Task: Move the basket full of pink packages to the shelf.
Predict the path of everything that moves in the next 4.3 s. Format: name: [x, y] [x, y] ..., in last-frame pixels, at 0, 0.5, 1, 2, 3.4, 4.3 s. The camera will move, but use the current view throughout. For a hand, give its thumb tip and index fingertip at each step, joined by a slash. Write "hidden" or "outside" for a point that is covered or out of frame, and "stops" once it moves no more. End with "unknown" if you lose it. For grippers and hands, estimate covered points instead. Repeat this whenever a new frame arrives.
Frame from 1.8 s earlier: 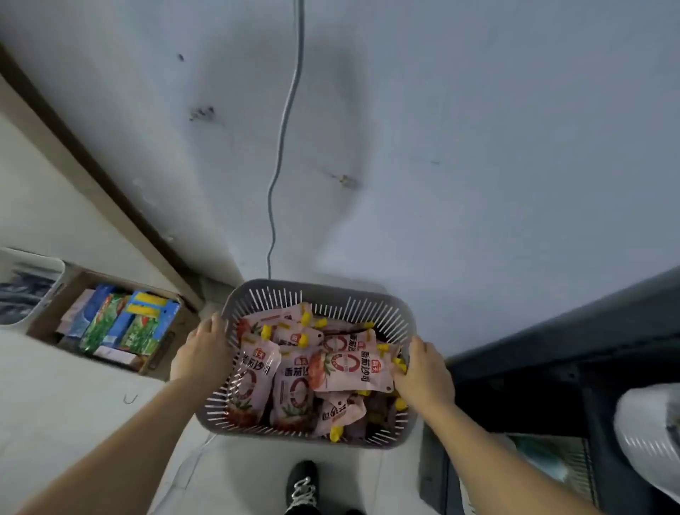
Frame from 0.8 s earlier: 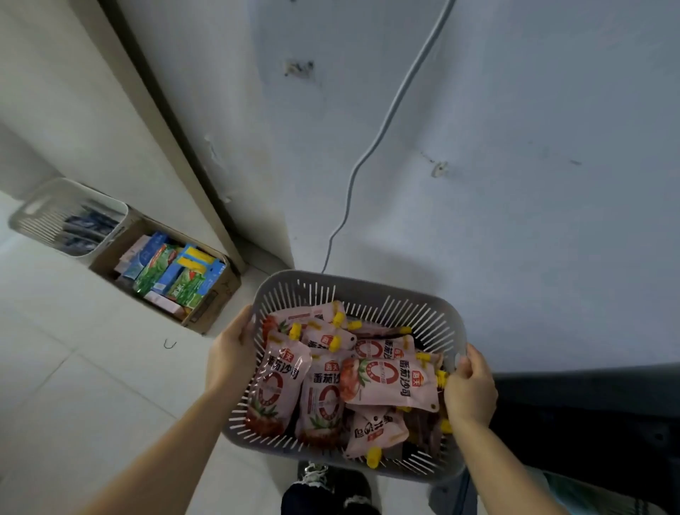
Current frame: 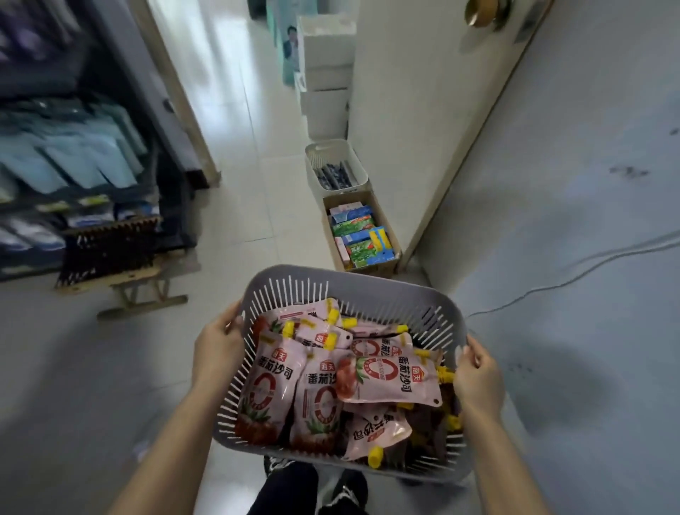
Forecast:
gray plastic basket of pink pouches: [344, 374] [272, 361] [238, 362] [91, 448] outside outside
left hand: [239, 315]/[243, 299] [117, 331]/[122, 312] [46, 399]/[46, 380] outside outside outside
right hand: [466, 344]/[469, 334] [367, 306]/[368, 294] [308, 271]/[307, 259] [88, 327]/[85, 320] outside outside

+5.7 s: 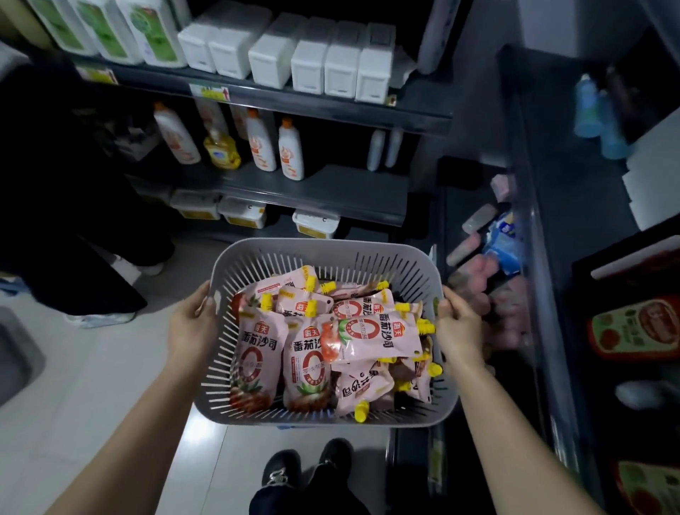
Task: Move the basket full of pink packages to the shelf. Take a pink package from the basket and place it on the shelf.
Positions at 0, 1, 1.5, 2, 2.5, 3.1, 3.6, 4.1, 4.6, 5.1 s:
pink ketchup pouch with yellow cap: [256, 359] [256, 359] [270, 356] [270, 349] [361, 296] hidden hidden hidden hidden hidden
pink ketchup pouch with yellow cap: [372, 337] [372, 337] [362, 333] [357, 313] [479, 353] hidden hidden hidden hidden hidden
left hand: [212, 294]/[212, 280] [262, 334]/[242, 300] [275, 340]/[255, 310] [285, 319]/[287, 315] [382, 238]/[383, 250] unknown
right hand: [444, 301]/[441, 286] [386, 328]/[406, 312] [388, 321]/[418, 322] [382, 295]/[381, 279] [531, 303]/[542, 299] unknown

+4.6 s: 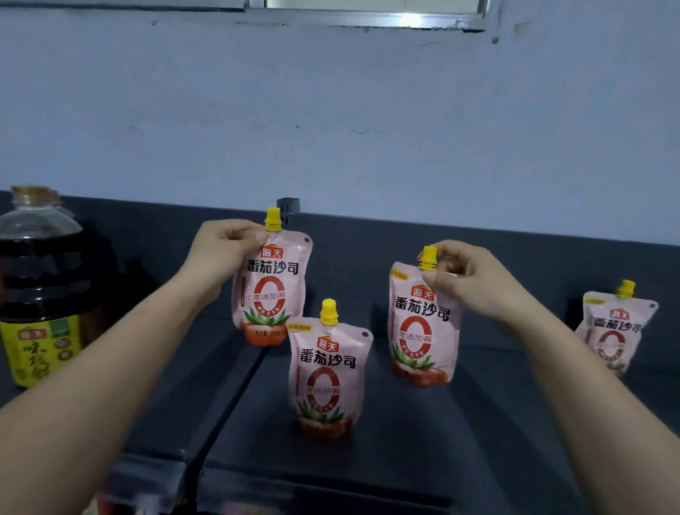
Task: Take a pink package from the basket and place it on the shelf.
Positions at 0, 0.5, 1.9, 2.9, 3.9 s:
pink ketchup pouch with yellow cap: [270, 287] [325, 305] [347, 303] stops
pink ketchup pouch with yellow cap: [423, 325] [394, 327] [406, 307] [408, 306] [409, 324]
left hand: [264, 234]/[274, 230] [321, 274]/[328, 270] [355, 263]/[355, 258] [357, 264]/[356, 257] [283, 273]/[275, 257]
right hand: [420, 272]/[418, 264] [399, 292]/[397, 287] [412, 267]/[410, 268] [414, 262]/[412, 253] [353, 247]/[357, 224]

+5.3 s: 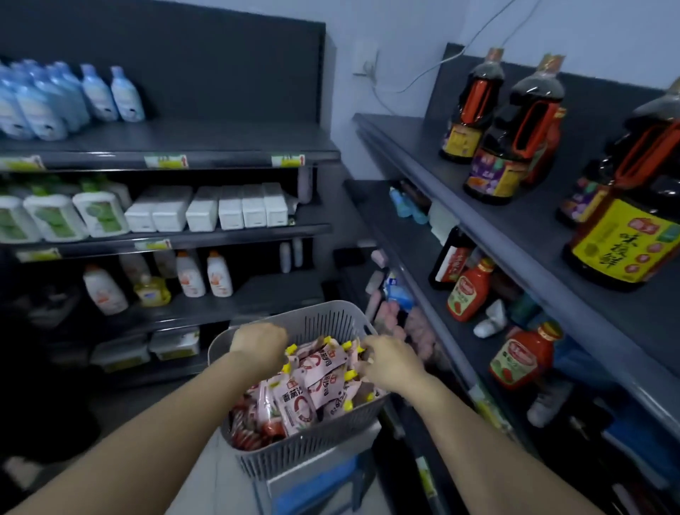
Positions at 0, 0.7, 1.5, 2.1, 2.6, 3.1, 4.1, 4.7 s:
pink ketchup pouch with yellow cap: [294, 404] [294, 404] [303, 400] [312, 364] [445, 375] outside outside outside
pink ketchup pouch with yellow cap: [329, 385] [329, 385] [327, 379] [353, 351] [529, 401] hidden hidden hidden
left hand: [281, 353]/[276, 345] [283, 385]/[278, 370] [304, 369]/[293, 378] [321, 335]/[303, 338] [475, 335]/[449, 331] outside unknown
right hand: [360, 361]/[363, 355] [343, 374]/[354, 373] [332, 365]/[338, 365] [364, 341]/[367, 337] [562, 351]/[568, 329] unknown

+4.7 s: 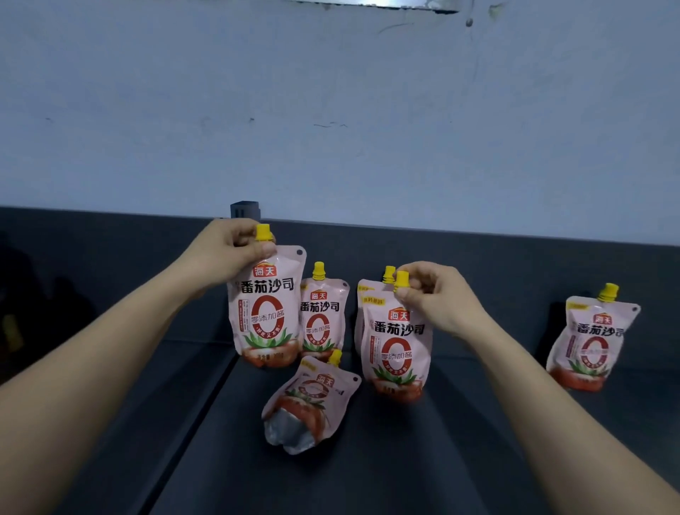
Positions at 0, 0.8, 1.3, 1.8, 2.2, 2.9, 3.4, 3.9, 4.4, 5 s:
pink ketchup pouch with yellow cap: [267, 306] [270, 318] [253, 323] [240, 335] [229, 341] [233, 342] [252, 351] [303, 375] [304, 374] [304, 369]
pink ketchup pouch with yellow cap: [310, 404] [310, 404] [305, 407] [298, 413] [293, 380] [306, 345] [312, 347] [326, 312] [321, 307] [321, 307]
left hand: [274, 245]/[275, 246] [278, 261]/[279, 261] [260, 265]/[261, 266] [248, 276]/[249, 281] [239, 280]/[240, 284] [241, 283]/[242, 287] [266, 291]/[268, 289] [314, 324]/[325, 315] [280, 335]/[274, 334] [279, 336]/[283, 320]
right hand: [396, 292]/[393, 279] [389, 299]/[391, 282] [311, 369]/[318, 363] [301, 384]/[326, 366] [301, 315]/[312, 316] [305, 294]/[314, 289] [310, 293]/[319, 267] [345, 318]/[333, 318] [338, 322]/[336, 326] [329, 321]/[330, 305]

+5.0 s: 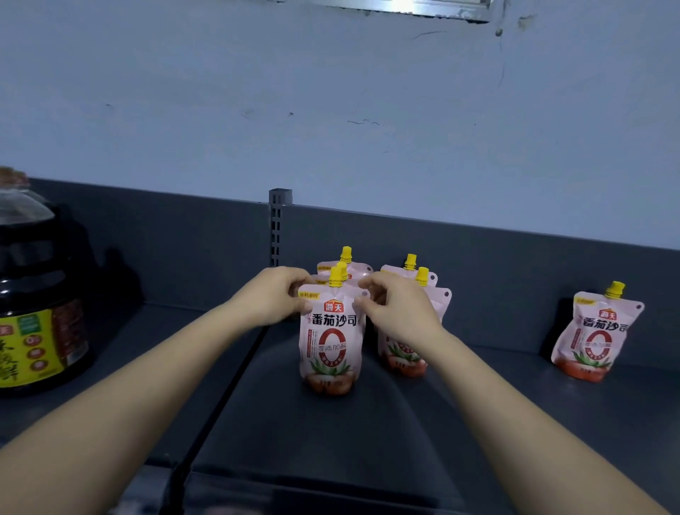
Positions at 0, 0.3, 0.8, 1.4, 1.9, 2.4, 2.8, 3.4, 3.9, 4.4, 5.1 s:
pink ketchup pouch with yellow cap: [331, 339] [335, 345] [336, 342] [338, 334] [354, 292] [358, 295] [349, 319] [337, 344] [335, 342] stops
left hand: [312, 307]/[316, 293] [306, 306]/[306, 304] [303, 321]/[306, 313] [317, 350]/[322, 335] [354, 342]/[351, 271] [365, 338]/[344, 275] [341, 376]/[332, 296] [324, 357]/[329, 338] [320, 360]/[324, 337] [313, 362]/[315, 338] [306, 379]/[307, 348]
right hand: [358, 296]/[359, 283] [358, 309]/[369, 313] [354, 315]/[356, 306] [347, 335]/[348, 316] [369, 276]/[359, 280] [373, 281]/[364, 287] [358, 319]/[363, 306] [348, 343]/[351, 320] [346, 343]/[350, 325] [353, 351]/[355, 333] [348, 357]/[347, 338]

